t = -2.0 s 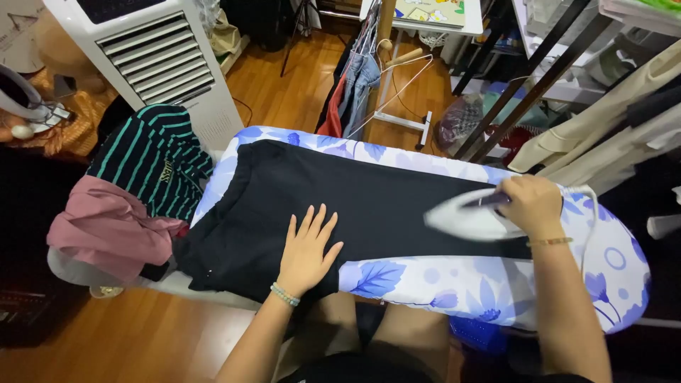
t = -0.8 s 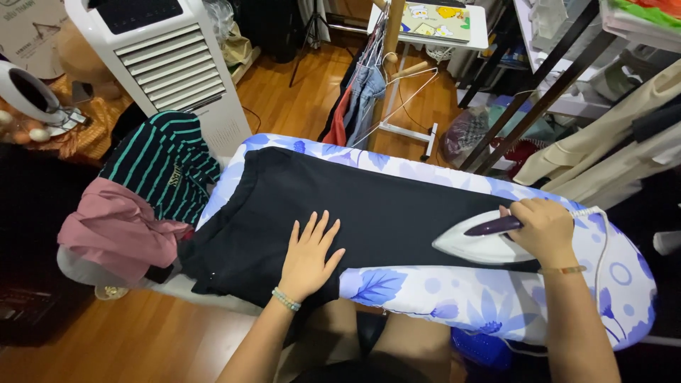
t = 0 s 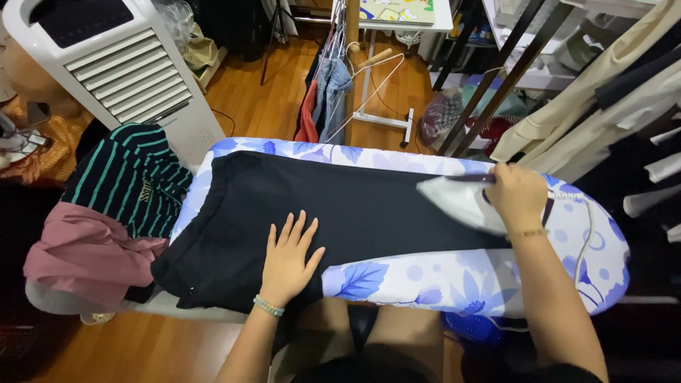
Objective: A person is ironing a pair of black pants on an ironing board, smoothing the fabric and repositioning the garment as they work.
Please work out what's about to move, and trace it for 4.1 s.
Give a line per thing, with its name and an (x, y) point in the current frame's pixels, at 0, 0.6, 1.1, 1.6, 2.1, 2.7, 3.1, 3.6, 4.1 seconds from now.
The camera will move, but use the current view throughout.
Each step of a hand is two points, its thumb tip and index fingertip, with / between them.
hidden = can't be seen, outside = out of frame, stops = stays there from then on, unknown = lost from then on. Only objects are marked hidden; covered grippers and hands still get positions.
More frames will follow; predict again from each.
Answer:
white and purple steam iron: (472, 202) (481, 223) (481, 211) (493, 203) (495, 207) (468, 213) (422, 207) (428, 185) (441, 226)
right hand: (496, 175)/(500, 177) (496, 201)/(502, 200) (499, 192)/(503, 186) (518, 184)/(522, 180) (531, 189)/(521, 181) (492, 200)/(498, 193) (447, 185)/(447, 183) (455, 162)/(454, 165) (462, 205)/(461, 200)

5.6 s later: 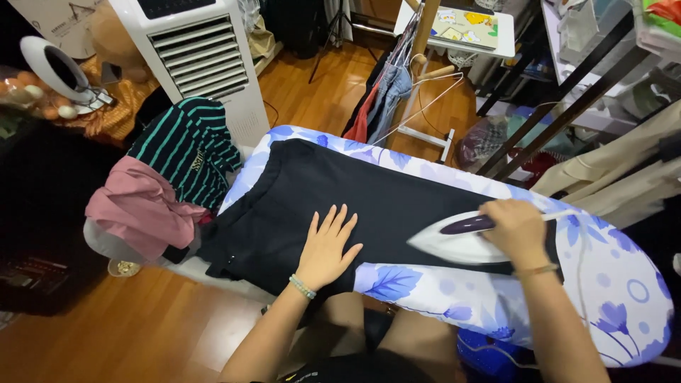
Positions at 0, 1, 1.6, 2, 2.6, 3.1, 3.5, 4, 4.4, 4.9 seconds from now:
white and purple steam iron: (466, 237) (403, 220) (416, 185) (413, 212) (462, 194) (476, 239) (520, 225) (524, 229) (471, 245) (361, 204)
left hand: (361, 244)/(355, 217) (349, 238)/(332, 203) (350, 238)/(335, 203) (351, 238)/(337, 204) (358, 243)/(358, 222) (357, 245)/(355, 221) (358, 245)/(357, 220) (358, 244)/(357, 220) (348, 235)/(333, 202) (314, 223)/(290, 198)
right hand: (488, 224)/(486, 213) (422, 200)/(421, 194) (444, 164)/(443, 167) (435, 195)/(437, 188) (496, 179)/(493, 179) (508, 216)/(502, 219) (553, 218)/(555, 216) (557, 218)/(561, 219) (494, 227)/(492, 221) (378, 178)/(378, 179)

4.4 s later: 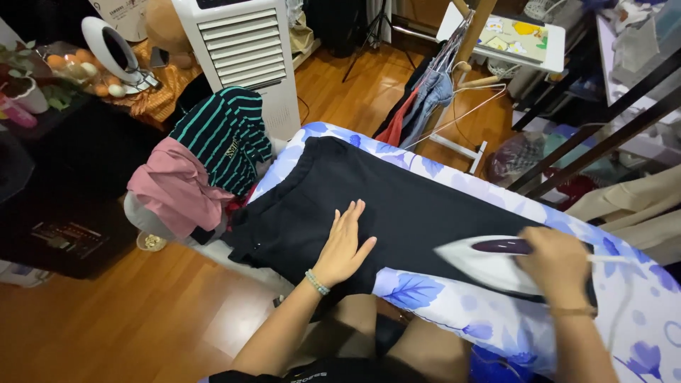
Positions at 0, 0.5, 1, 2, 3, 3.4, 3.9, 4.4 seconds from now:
white and purple steam iron: (498, 263) (388, 208) (384, 173) (375, 192) (348, 184) (353, 188) (412, 240) (405, 203)
left hand: (374, 238)/(362, 203) (341, 221)/(320, 194) (341, 220)/(323, 193) (301, 189)/(298, 178) (284, 188)/(280, 178) stops
right hand: (525, 247)/(524, 241) (409, 184)/(409, 185) (406, 148)/(404, 151) (391, 166)/(391, 164) (366, 159)/(365, 160) (370, 165)/(370, 165) (429, 221)/(427, 213) (432, 179)/(431, 181)

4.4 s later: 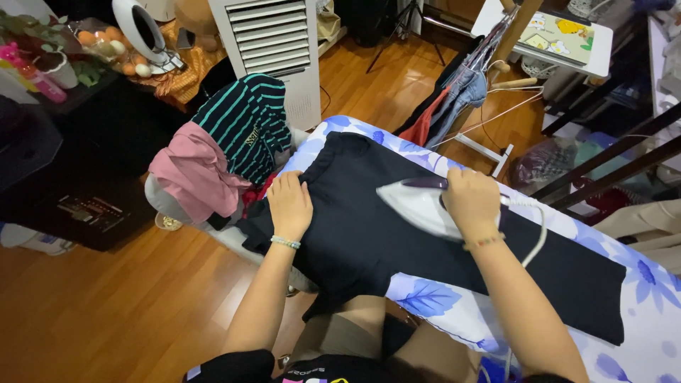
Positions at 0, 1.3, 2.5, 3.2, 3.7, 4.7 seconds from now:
white and purple steam iron: (427, 206) (380, 160) (367, 177) (375, 170) (394, 178) (415, 218)
left hand: (303, 181)/(301, 175) (301, 181)/(299, 173) (299, 181)/(298, 171) (301, 186)/(313, 168) stops
right hand: (457, 184)/(456, 185) (402, 133)/(401, 136) (384, 153)/(383, 149) (398, 144)/(396, 144) (419, 153)/(419, 152) (434, 200)/(438, 192)

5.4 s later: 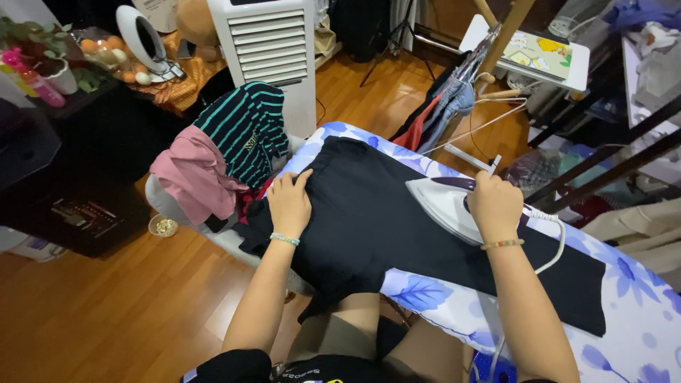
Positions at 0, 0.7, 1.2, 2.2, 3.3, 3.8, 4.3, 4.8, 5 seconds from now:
white and purple steam iron: (452, 207) (517, 239) (517, 274) (563, 261) (562, 254) (450, 251) (550, 254) (576, 287) (507, 269)
black pants: (389, 226) (389, 226) (389, 226) (406, 223) (406, 225) (395, 221) (405, 222) stops
left hand: (301, 187)/(311, 172) (300, 189)/(308, 171) (326, 164)/(309, 151) (330, 141)/(316, 142) stops
right hand: (481, 191)/(484, 190) (561, 235)/(559, 233) (555, 260)/(554, 262) (609, 260)/(610, 259) (600, 251)/(609, 253) (480, 236)/(482, 231) (595, 248)/(592, 247) (622, 288)/(629, 283) (543, 268)/(542, 243)

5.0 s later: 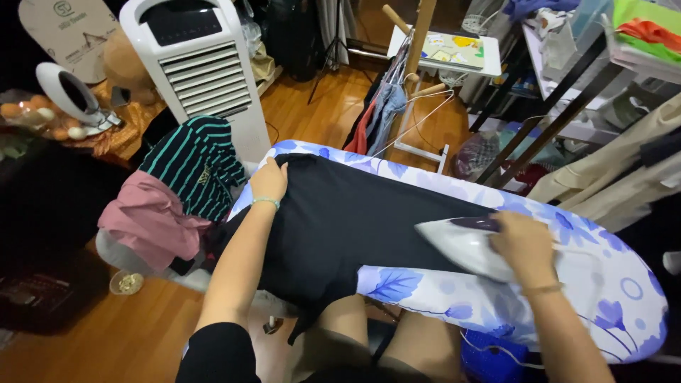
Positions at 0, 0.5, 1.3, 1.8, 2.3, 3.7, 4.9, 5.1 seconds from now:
white and purple steam iron: (470, 246) (358, 201) (510, 226) (536, 245) (512, 244) (643, 282) stops
black pants: (366, 223) (345, 230) (365, 225) (367, 225) (365, 226) (365, 225) (416, 238) (433, 250)
left hand: (285, 162)/(274, 165) (285, 161)/(275, 169) (285, 162)/(274, 167) (285, 163)/(272, 163) (284, 162)/(271, 169) (283, 167)/(268, 170) (319, 306)/(325, 280) (372, 382)/(382, 365)
right hand: (499, 238)/(493, 215) (375, 175)/(375, 179) (542, 216)/(542, 215) (572, 243)/(576, 238) (539, 228)/(541, 231) (659, 338)/outside (462, 293)/(480, 262) (403, 368)/(415, 298)

